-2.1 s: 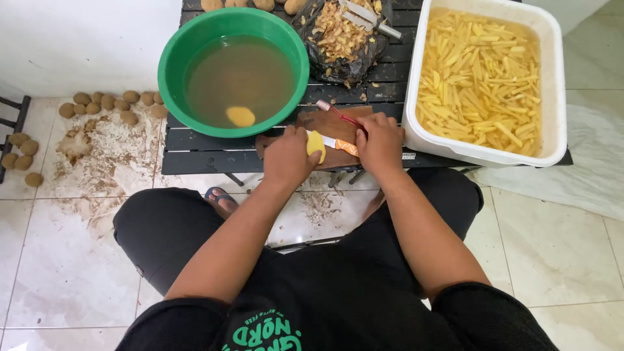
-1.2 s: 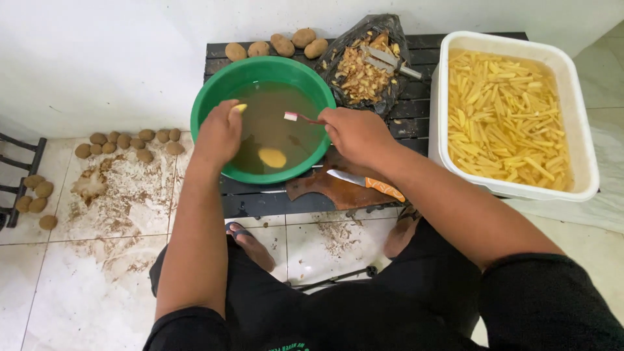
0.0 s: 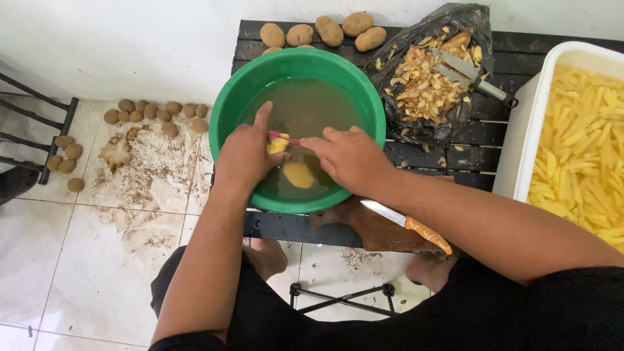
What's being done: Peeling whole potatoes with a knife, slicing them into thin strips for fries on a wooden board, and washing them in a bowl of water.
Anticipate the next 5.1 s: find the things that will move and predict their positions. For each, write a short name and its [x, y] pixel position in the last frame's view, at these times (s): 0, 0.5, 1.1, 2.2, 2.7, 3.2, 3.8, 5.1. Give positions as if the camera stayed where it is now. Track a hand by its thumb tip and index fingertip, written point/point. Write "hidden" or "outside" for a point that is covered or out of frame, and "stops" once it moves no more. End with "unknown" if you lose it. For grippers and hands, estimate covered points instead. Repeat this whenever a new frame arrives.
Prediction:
left hand: [285, 160]/[265, 105] [282, 163]/[268, 111] [281, 159]/[269, 117] [283, 154]/[269, 118] [283, 154]/[268, 118] [281, 156]/[268, 124] stops
right hand: [317, 152]/[310, 148] [316, 161]/[310, 157] [317, 156]/[317, 160] [315, 157]/[316, 161] [315, 157]/[315, 158] [319, 154]/[322, 159] [316, 157]/[314, 157] [318, 154]/[316, 155]

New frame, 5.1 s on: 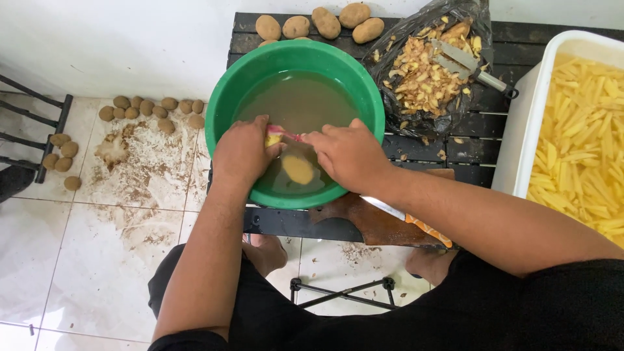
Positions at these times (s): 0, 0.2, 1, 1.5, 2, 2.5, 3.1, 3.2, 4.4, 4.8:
peeled yellow potato: [272, 139] [273, 137] [269, 127] stops
left hand: [279, 147]/[263, 120] [279, 148]/[264, 122] [278, 139]/[262, 115] [278, 144]/[263, 123] [275, 143]/[256, 97] [277, 142]/[260, 92] [280, 145]/[263, 95] [281, 147]/[264, 96] [281, 139]/[260, 93] [279, 144]/[263, 99]

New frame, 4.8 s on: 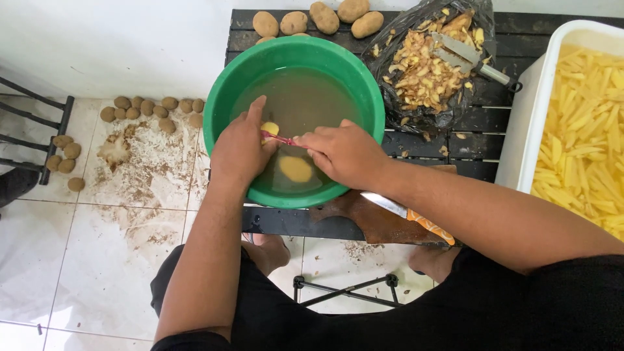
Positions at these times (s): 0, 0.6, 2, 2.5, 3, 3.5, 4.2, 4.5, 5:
red toothbrush: [291, 141] [298, 131] [294, 130] [294, 131] [294, 133] [294, 132] [297, 133] stops
left hand: [277, 144]/[260, 99] [271, 135]/[259, 105] [267, 133]/[260, 98] [268, 134]/[263, 101] [271, 139]/[262, 103] [270, 140]/[258, 99] [270, 137]/[258, 95] [271, 136]/[262, 97] [273, 144]/[268, 105]
right hand: [308, 152]/[305, 150] [315, 141]/[314, 144] [314, 141]/[308, 142] [313, 143]/[309, 143] [312, 143]/[308, 140] [315, 139]/[309, 139] [314, 141]/[312, 142] [317, 138]/[316, 140] [317, 140]/[318, 142]

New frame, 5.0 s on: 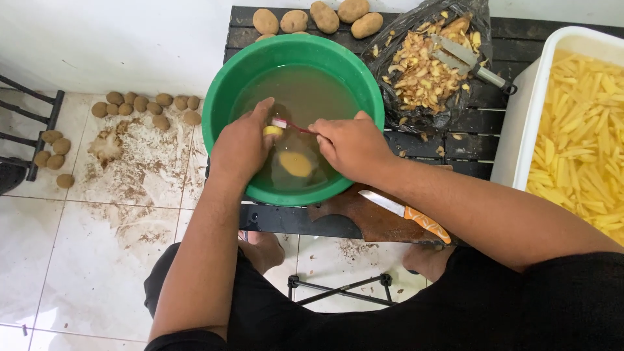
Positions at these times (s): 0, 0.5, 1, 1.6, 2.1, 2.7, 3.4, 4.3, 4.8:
peeled yellow potato: [272, 131] [271, 132] [271, 131] [271, 132] [268, 117] [266, 111] [271, 123] [391, 215] [398, 213]
red toothbrush: [302, 130] [298, 133] [302, 134] [306, 129] [300, 113] [325, 79] [390, 129] [393, 135] [393, 135]
orange-handled knife: [406, 212] [406, 212] [406, 212] [406, 212] [406, 212] [406, 212] [406, 212] [420, 214] [464, 232]
left hand: [274, 141]/[270, 102] [274, 140]/[268, 102] [275, 139]/[268, 104] [276, 140]/[267, 125] [269, 127]/[266, 109] [267, 121]/[257, 108] [275, 137]/[264, 117] [380, 228]/[389, 209] [397, 224]/[396, 206]
right hand: [319, 137]/[319, 140] [317, 138]/[313, 142] [319, 140]/[316, 140] [322, 137]/[325, 142] [325, 122]/[308, 118] [358, 94]/[338, 82] [408, 155]/[405, 142] [427, 231]/[436, 225] [482, 246]/[466, 220]

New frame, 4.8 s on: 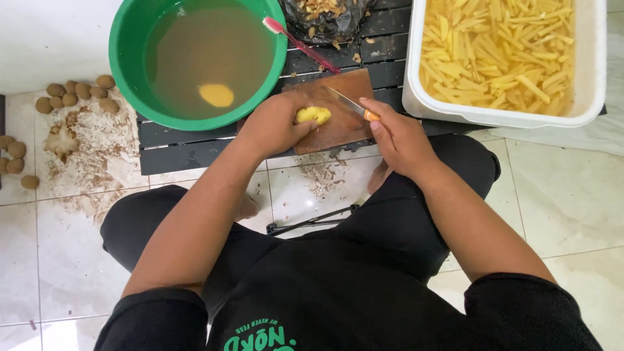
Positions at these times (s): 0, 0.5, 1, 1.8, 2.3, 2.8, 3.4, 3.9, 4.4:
peeled yellow potato: [313, 116] [316, 121] [317, 121] [324, 120] [330, 117] stops
orange-handled knife: [363, 112] [365, 114] [359, 119] [360, 131] [358, 124] [351, 125] [348, 124] [342, 125] [350, 132]
left hand: [313, 125]/[311, 111] [324, 136]/[309, 114] [322, 129]/[308, 120] [321, 129]/[320, 110] [331, 132]/[337, 119] [328, 132]/[334, 121] stops
right hand: [376, 119]/[361, 100] [374, 122]/[363, 106] [369, 128]/[360, 112] [371, 143]/[358, 122] [384, 141]/[370, 129] [376, 146]/[350, 121] [370, 144]/[349, 124] [358, 142]/[345, 132] [364, 153]/[353, 138]

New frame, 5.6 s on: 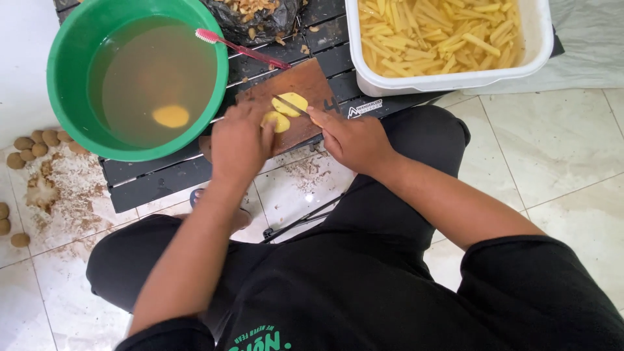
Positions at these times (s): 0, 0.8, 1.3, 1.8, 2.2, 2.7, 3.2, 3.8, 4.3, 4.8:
peeled yellow potato: [276, 122] [269, 134] [269, 133] [269, 132] [267, 132] stops
orange-handled knife: [307, 115] [283, 140] [280, 138] [279, 133] [287, 136] [281, 136] [274, 137] [278, 143] [269, 137] [277, 149]
left hand: [273, 127]/[267, 112] [273, 139]/[263, 123] [270, 138]/[261, 121] [270, 137]/[260, 121] [270, 138]/[259, 120] [262, 138]/[257, 124] stops
right hand: [326, 131]/[306, 109] [305, 170]/[291, 143] [296, 169]/[288, 140] [293, 162]/[286, 135] [306, 168]/[297, 132] [294, 166]/[284, 136] [285, 166]/[276, 141] [298, 171]/[287, 144] [286, 167]/[276, 141] [297, 185]/[284, 150]

